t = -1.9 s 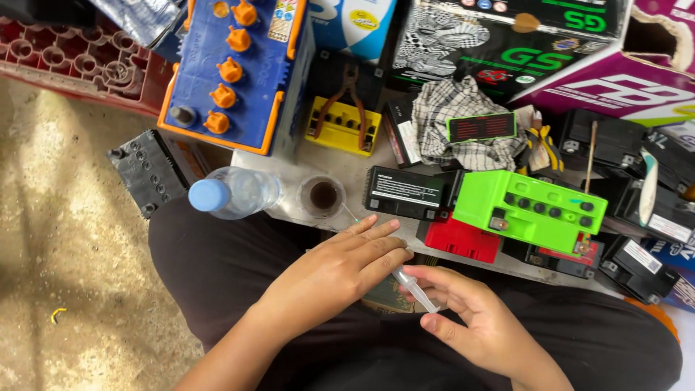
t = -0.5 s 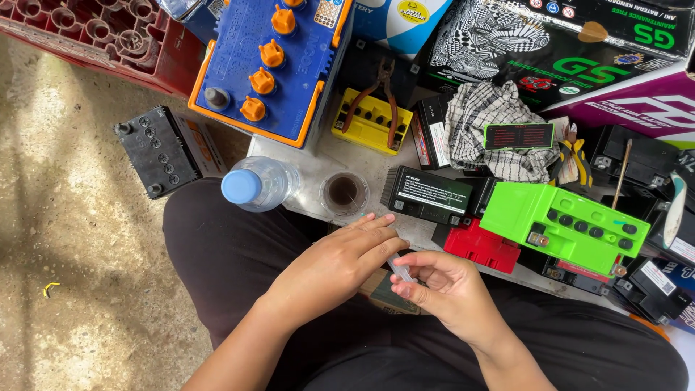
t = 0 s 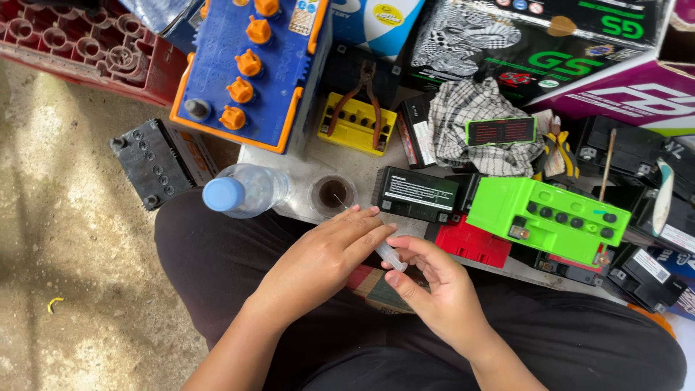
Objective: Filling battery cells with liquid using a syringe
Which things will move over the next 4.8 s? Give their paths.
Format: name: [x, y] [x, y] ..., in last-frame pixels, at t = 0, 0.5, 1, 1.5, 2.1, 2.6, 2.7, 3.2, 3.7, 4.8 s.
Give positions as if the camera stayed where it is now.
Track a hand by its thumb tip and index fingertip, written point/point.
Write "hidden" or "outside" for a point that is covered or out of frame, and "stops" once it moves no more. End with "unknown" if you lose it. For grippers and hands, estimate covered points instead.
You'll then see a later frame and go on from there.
clear plastic syringe with needle: [382, 249] [540, 303] outside outside outside outside outside outside outside outside
left hand: [369, 260]/[388, 223] [522, 312]/[577, 270] outside outside outside [688, 247]/outside [681, 245]/outside outside outside outside
right hand: [389, 283]/[390, 245] [540, 323]/[541, 291] outside outside outside outside outside outside outside outside

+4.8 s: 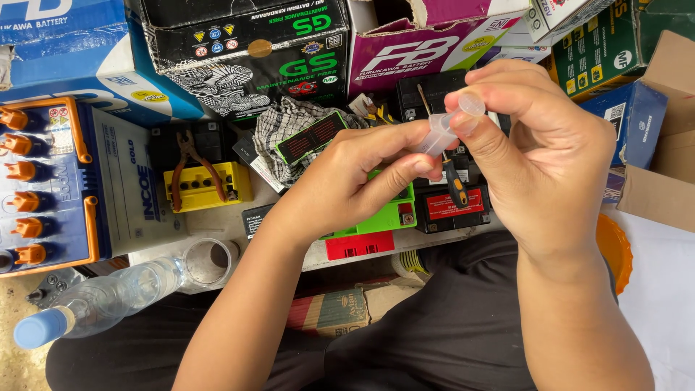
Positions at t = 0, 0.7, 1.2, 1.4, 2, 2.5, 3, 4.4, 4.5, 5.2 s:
clear plastic syringe with needle: [434, 139] [440, 138] [440, 138] [440, 138] [440, 133] [440, 131] stops
left hand: [426, 167]/[445, 139] [428, 169]/[447, 141] [428, 170]/[446, 143] [428, 170]/[445, 143] [427, 166]/[446, 145] [428, 167]/[444, 147] [429, 167]/[446, 149] [422, 169]/[428, 114] stops
right hand: [450, 123]/[464, 105] [457, 117]/[474, 101] [458, 117]/[478, 97] [460, 114]/[477, 96] [461, 105]/[477, 87] [462, 104]/[483, 83] [463, 97]/[479, 79] [464, 91]/[473, 70] [467, 87]/[474, 69] [476, 75]/[482, 58]

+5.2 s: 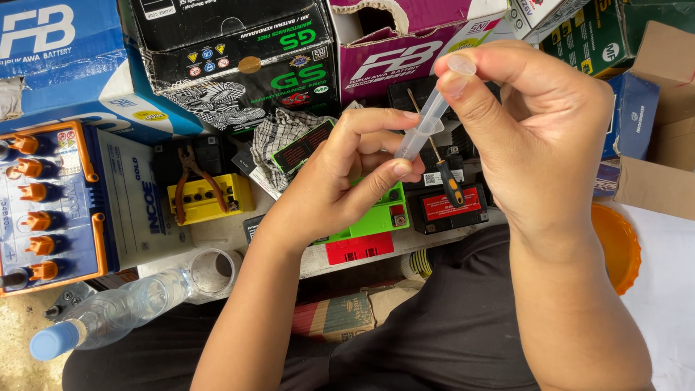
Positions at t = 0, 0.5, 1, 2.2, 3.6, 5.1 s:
left hand: [405, 171]/[408, 121] [404, 170]/[409, 123] [404, 172]/[408, 121] [403, 134]/[393, 128] [402, 133]/[442, 122] [407, 135]/[425, 39]
right hand: [444, 82]/[448, 65] [449, 76]/[450, 63] [450, 73]/[451, 59] [448, 83]/[452, 66] [449, 77]/[452, 56] [452, 69]/[455, 48]

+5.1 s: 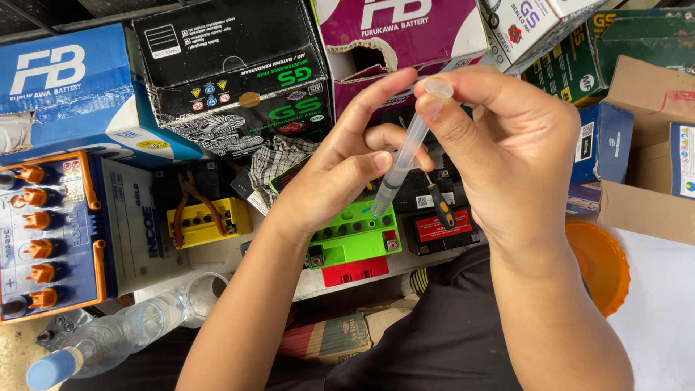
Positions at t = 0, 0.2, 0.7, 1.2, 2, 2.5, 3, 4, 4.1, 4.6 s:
left hand: [393, 162]/[407, 76] [392, 164]/[409, 82] [390, 162]/[398, 64] [392, 164]/[402, 70] [395, 166]/[410, 81] [395, 165]/[412, 85] [395, 167]/[413, 86] [394, 167]/[413, 88] [394, 167]/[412, 91] [391, 168]/[415, 97]
right hand: [427, 106]/[430, 88] [425, 109]/[428, 89] [425, 103]/[426, 89] [426, 107]/[429, 88] [430, 105]/[434, 85] [434, 107]/[439, 84] stops

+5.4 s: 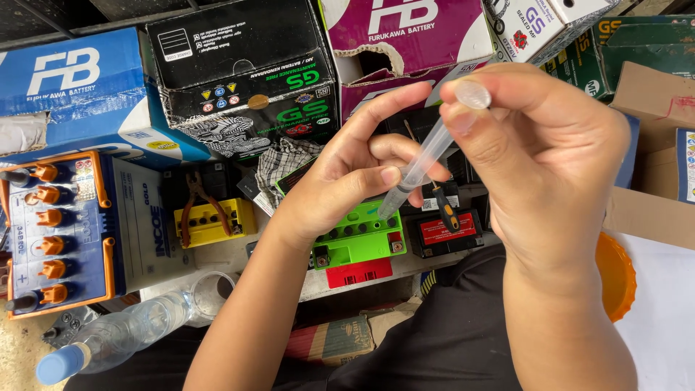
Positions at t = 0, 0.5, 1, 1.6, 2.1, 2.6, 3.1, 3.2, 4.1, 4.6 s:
clear plastic syringe with needle: [422, 163] [520, 210] [583, 379] [606, 382] [631, 355] [646, 344] [659, 347] [658, 349] [651, 338] [653, 341]
left hand: [399, 174]/[421, 92] [433, 204]/[436, 120] outside/[554, 356] [604, 377]/[603, 368] [621, 352]/[620, 332] [657, 349]/[629, 347] [683, 386]/[645, 330] [673, 390]/[646, 329] [661, 363]/[639, 331] [678, 384]/[646, 326]
right hand: [450, 123]/[464, 90] [499, 247]/[546, 213] outside outside outside/[651, 364] [597, 372]/[642, 338] [613, 361]/[638, 334] [624, 361]/[640, 334] [605, 361]/[631, 325] [623, 363]/[633, 326]

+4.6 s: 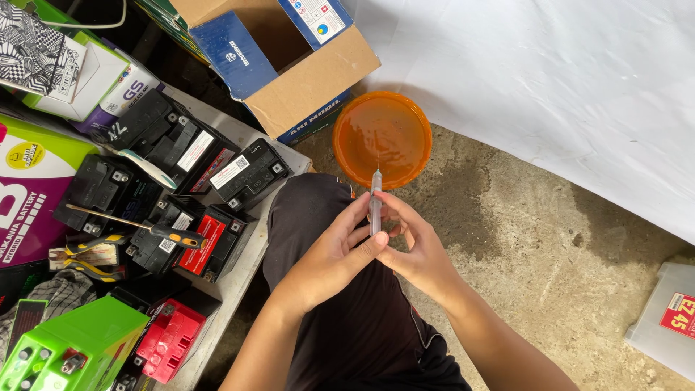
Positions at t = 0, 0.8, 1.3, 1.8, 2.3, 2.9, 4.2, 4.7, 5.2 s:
left hand: [387, 240]/[370, 191] [375, 231]/[372, 195] [367, 222]/[371, 199] [369, 216]/[378, 198] [381, 234]/[376, 199] [380, 239]/[379, 201] [381, 232]/[379, 202] stops
right hand: [366, 250]/[377, 192] [361, 248]/[373, 196] [360, 250]/[372, 199] [361, 249]/[373, 200] [365, 243]/[376, 200] [370, 242]/[379, 199] [375, 237]/[382, 200] stops

